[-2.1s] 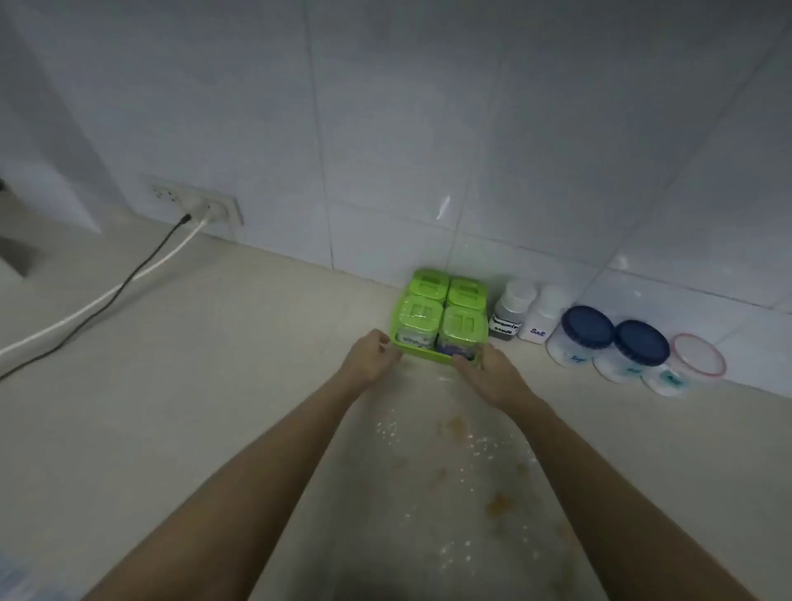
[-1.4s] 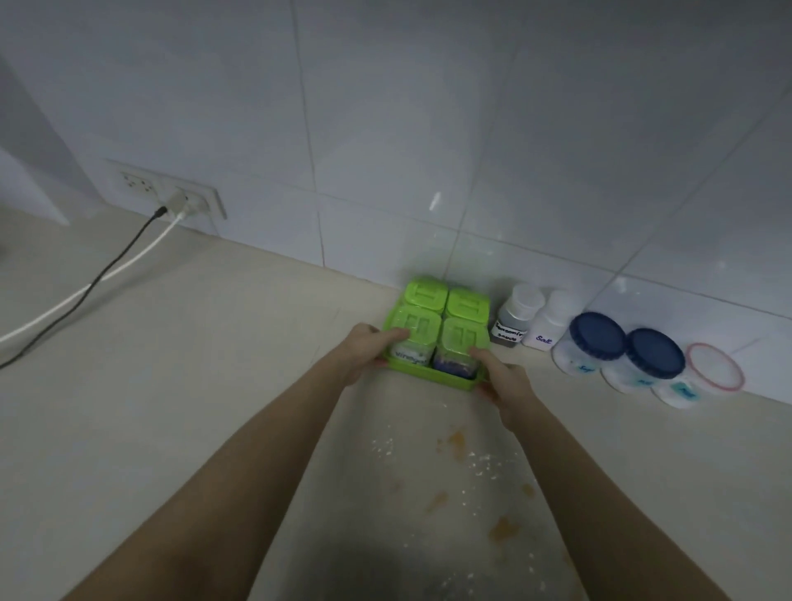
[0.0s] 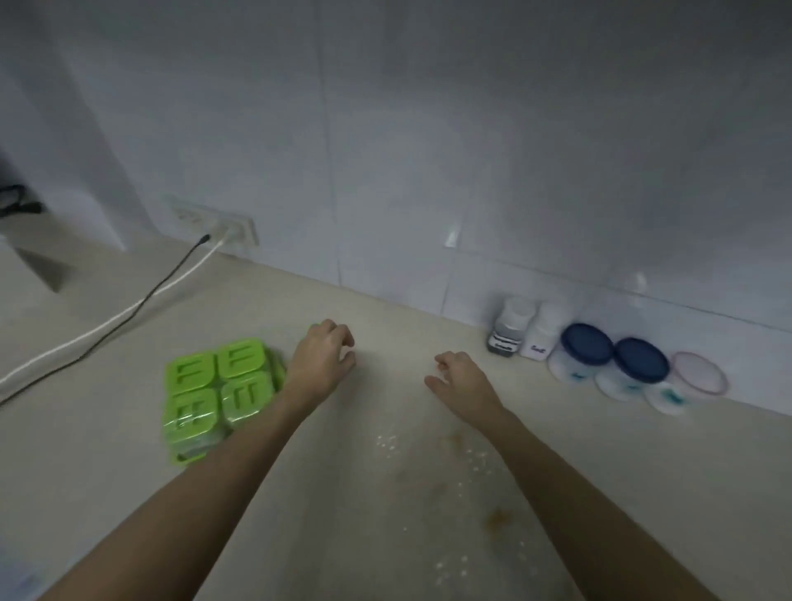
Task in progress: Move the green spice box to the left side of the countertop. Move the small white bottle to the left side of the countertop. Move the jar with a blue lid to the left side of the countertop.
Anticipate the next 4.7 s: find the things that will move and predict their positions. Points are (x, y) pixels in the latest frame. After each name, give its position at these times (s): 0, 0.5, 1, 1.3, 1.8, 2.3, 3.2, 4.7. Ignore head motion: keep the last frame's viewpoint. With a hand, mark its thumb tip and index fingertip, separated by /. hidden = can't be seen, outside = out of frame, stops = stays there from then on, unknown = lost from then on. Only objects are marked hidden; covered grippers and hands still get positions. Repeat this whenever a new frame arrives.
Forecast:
small bottle with dark label: (510, 327) (524, 329) (536, 331) (472, 338) (322, 337) (312, 336) (307, 328) (307, 328)
small white salt bottle: (543, 332) (567, 330) (562, 326) (519, 335) (354, 330) (340, 323) stops
jar with blue lid: (579, 353) (579, 353) (579, 353) (579, 353) (579, 353) (579, 353) (588, 355) (332, 372)
jar with blue lid: (634, 368) (634, 368) (634, 368) (634, 368) (634, 368) (634, 368) (639, 368) (369, 364)
left hand: (350, 355)/(347, 346) (545, 340)/(554, 304) (524, 324)/(538, 303) (469, 335)/(473, 307) (323, 336)/(319, 308) (318, 336)/(305, 308) (599, 373)/(591, 337) (335, 388)/(319, 349)
right hand: (428, 379)/(437, 361) (586, 374)/(583, 335) (561, 333)/(568, 307) (519, 338)/(524, 312) (362, 333)/(359, 304) (353, 327)/(343, 290) (657, 392)/(662, 352) (363, 381)/(365, 338)

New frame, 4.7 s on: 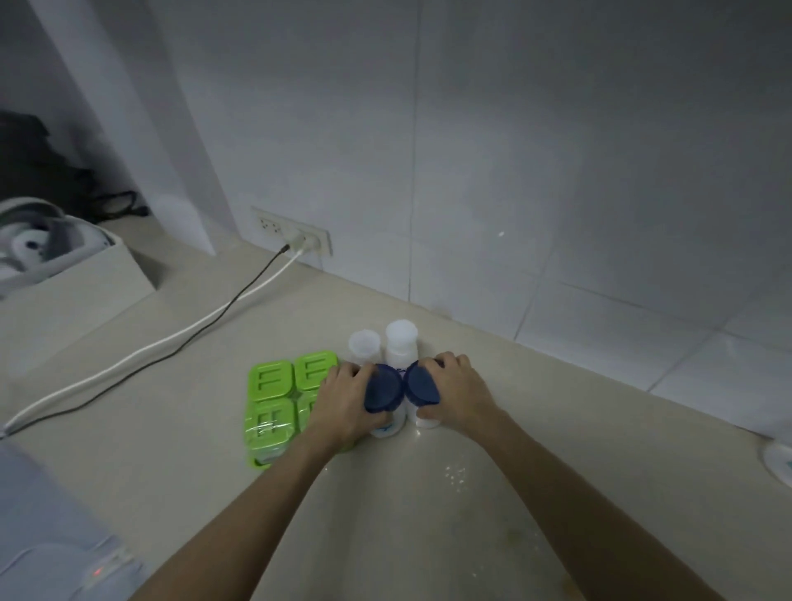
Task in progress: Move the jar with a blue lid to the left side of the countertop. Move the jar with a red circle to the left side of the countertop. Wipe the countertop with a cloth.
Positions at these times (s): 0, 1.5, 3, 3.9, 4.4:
clear jar with red-rimmed lid: (780, 461) outside (377, 442) (366, 449) (366, 449)
left hand: (391, 419)/(375, 376) (677, 518)/(652, 484) (335, 546)/(335, 525) outside outside
right hand: (418, 413)/(422, 367) (791, 471)/outside (355, 493)/(373, 430) outside outside

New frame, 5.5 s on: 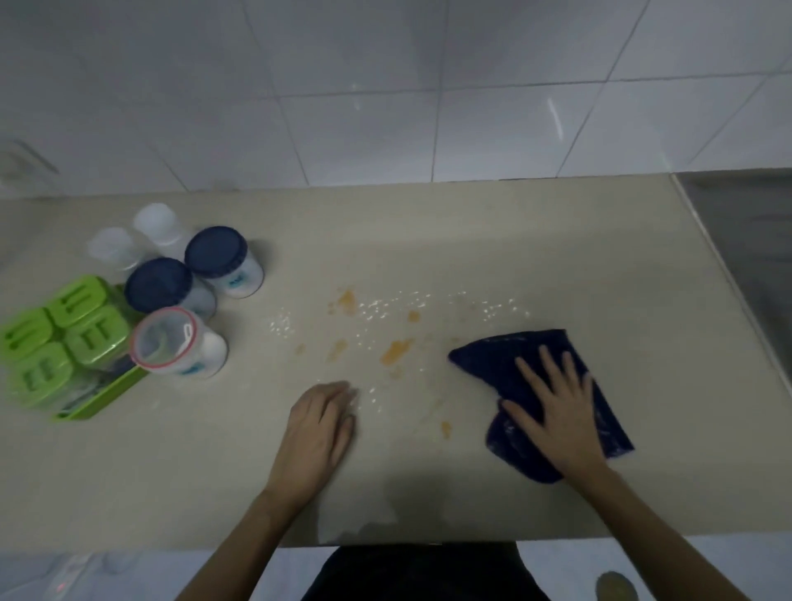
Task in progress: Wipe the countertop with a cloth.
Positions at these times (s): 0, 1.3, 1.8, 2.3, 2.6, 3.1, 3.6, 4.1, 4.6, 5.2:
dark blue cloth: (544, 397) (340, 318) (364, 303) (329, 324) (314, 315) (342, 329) (442, 332) (510, 322) (569, 363) (521, 409)
left hand: (350, 419)/(352, 393) (251, 380)/(248, 360) (287, 392)/(281, 363) (283, 384)/(266, 355) (283, 389)/(267, 359) (282, 389)/(270, 357) (370, 387)/(360, 353) (380, 390)/(365, 356) (425, 417)/(404, 379) (429, 418)/(408, 379)
right hand: (507, 399)/(518, 361) (307, 327)/(316, 300) (340, 311)/(346, 283) (295, 338)/(299, 314) (294, 334)/(284, 310) (313, 344)/(314, 323) (410, 343)/(416, 317) (490, 329)/(493, 301) (557, 374)/(555, 349) (523, 440)/(512, 412)

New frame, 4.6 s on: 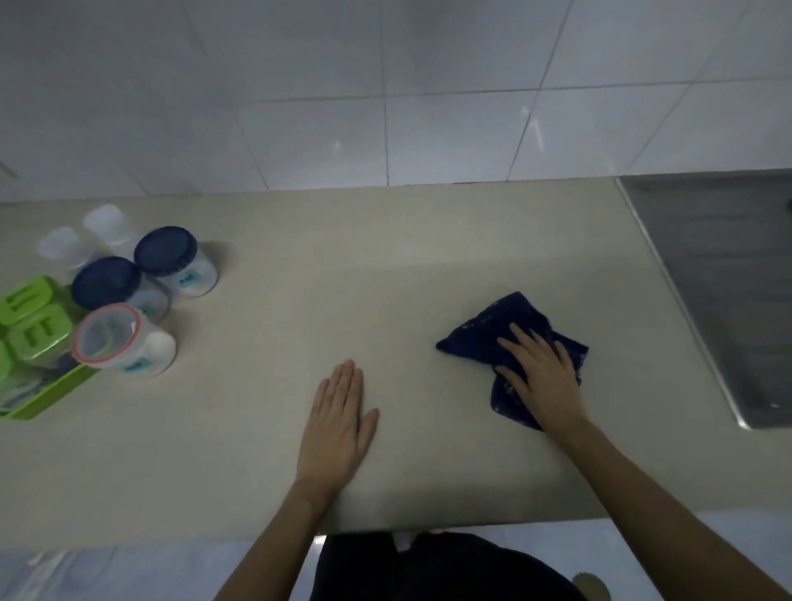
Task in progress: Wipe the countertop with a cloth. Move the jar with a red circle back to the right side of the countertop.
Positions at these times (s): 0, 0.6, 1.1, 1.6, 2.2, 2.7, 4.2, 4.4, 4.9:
clear jar with red-rimmed lid: (123, 341) (123, 341) (123, 341) (123, 341) (123, 341) (123, 341) (479, 226) (508, 205) (502, 181)
dark blue cloth: (516, 356) (468, 400) (530, 410) (636, 427) (605, 405) (605, 405) (605, 405) hidden hidden
left hand: (372, 409)/(355, 372) (376, 409)/(358, 372) (460, 429)/(447, 389) (467, 431)/(452, 392) (274, 401)/(268, 384) (105, 421)/(103, 408) (394, 286)/(395, 269) (411, 275)/(409, 261) (414, 268)/(409, 256)
right hand: (502, 365)/(503, 343) (467, 429)/(459, 404) (517, 435)/(515, 406) (620, 436)/(633, 412) (386, 382)/(396, 373) (177, 358)/(187, 331) (455, 241)/(486, 200) (486, 212)/(519, 174) (482, 189)/(512, 154)

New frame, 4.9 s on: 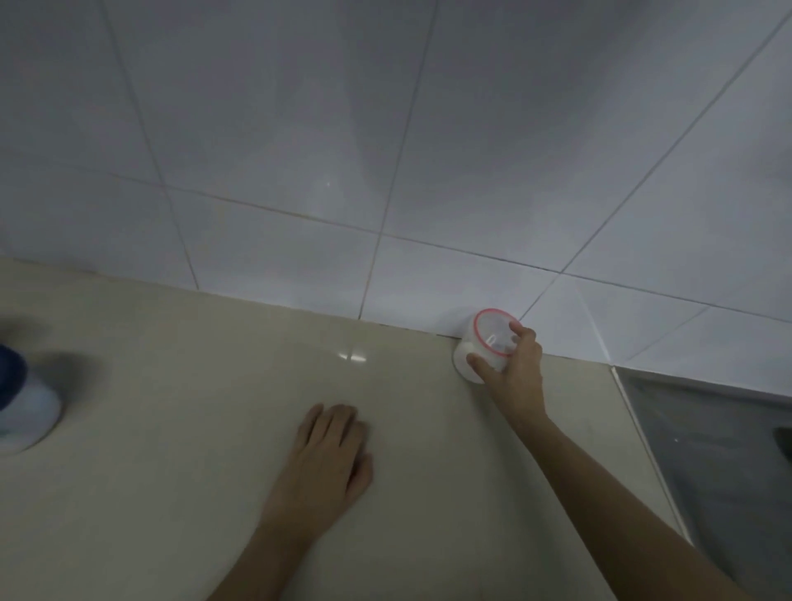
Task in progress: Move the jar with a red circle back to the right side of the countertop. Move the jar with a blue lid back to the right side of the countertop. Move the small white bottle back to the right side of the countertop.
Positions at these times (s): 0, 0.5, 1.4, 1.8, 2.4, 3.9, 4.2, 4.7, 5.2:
small bottle with dark label: outside outside outside outside outside outside outside outside (250, 329)
small white salt bottle: outside outside outside outside outside outside outside (92, 362) (318, 316)
jar with blue lid: outside outside outside (196, 422) (374, 341) (409, 321) stops
jar with blue lid: (11, 398) (11, 398) (48, 398) (327, 385) (429, 345) (445, 337) stops
left hand: (365, 457)/(361, 433) (147, 525)/(163, 491) outside (176, 479)/(154, 397) (400, 363)/(369, 316) outside outside outside (252, 321)/(265, 285)
right hand: (470, 359)/(510, 325) (362, 424)/(358, 402) outside (289, 425)/(325, 364) (426, 377)/(452, 341) outside outside (98, 368)/(118, 310) (315, 315)/(330, 274)

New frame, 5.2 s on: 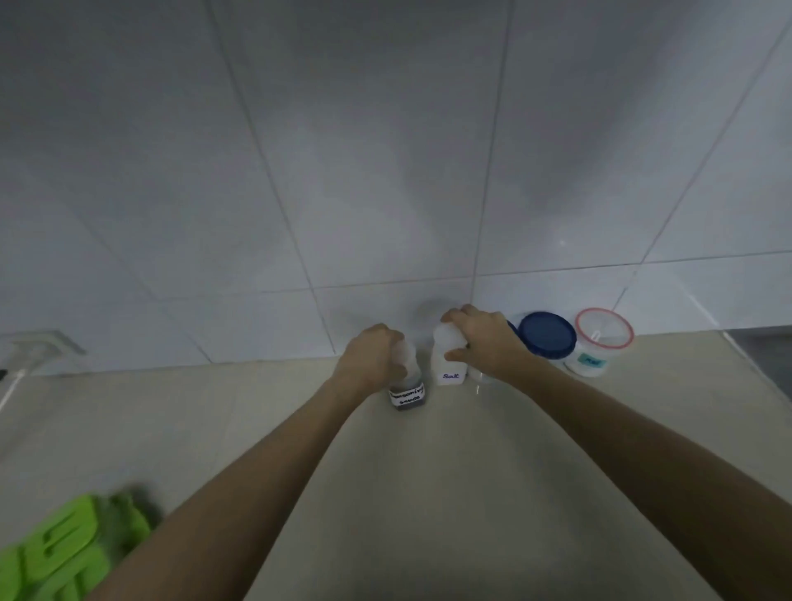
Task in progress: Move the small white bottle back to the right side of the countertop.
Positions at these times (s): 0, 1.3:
small bottle with dark label: (405, 375) (387, 380)
small white salt bottle: (449, 354) (424, 377)
left hand: (404, 369)/(401, 340) (148, 567)/(155, 544)
right hand: (445, 354)/(445, 319) (221, 555)/(249, 520)

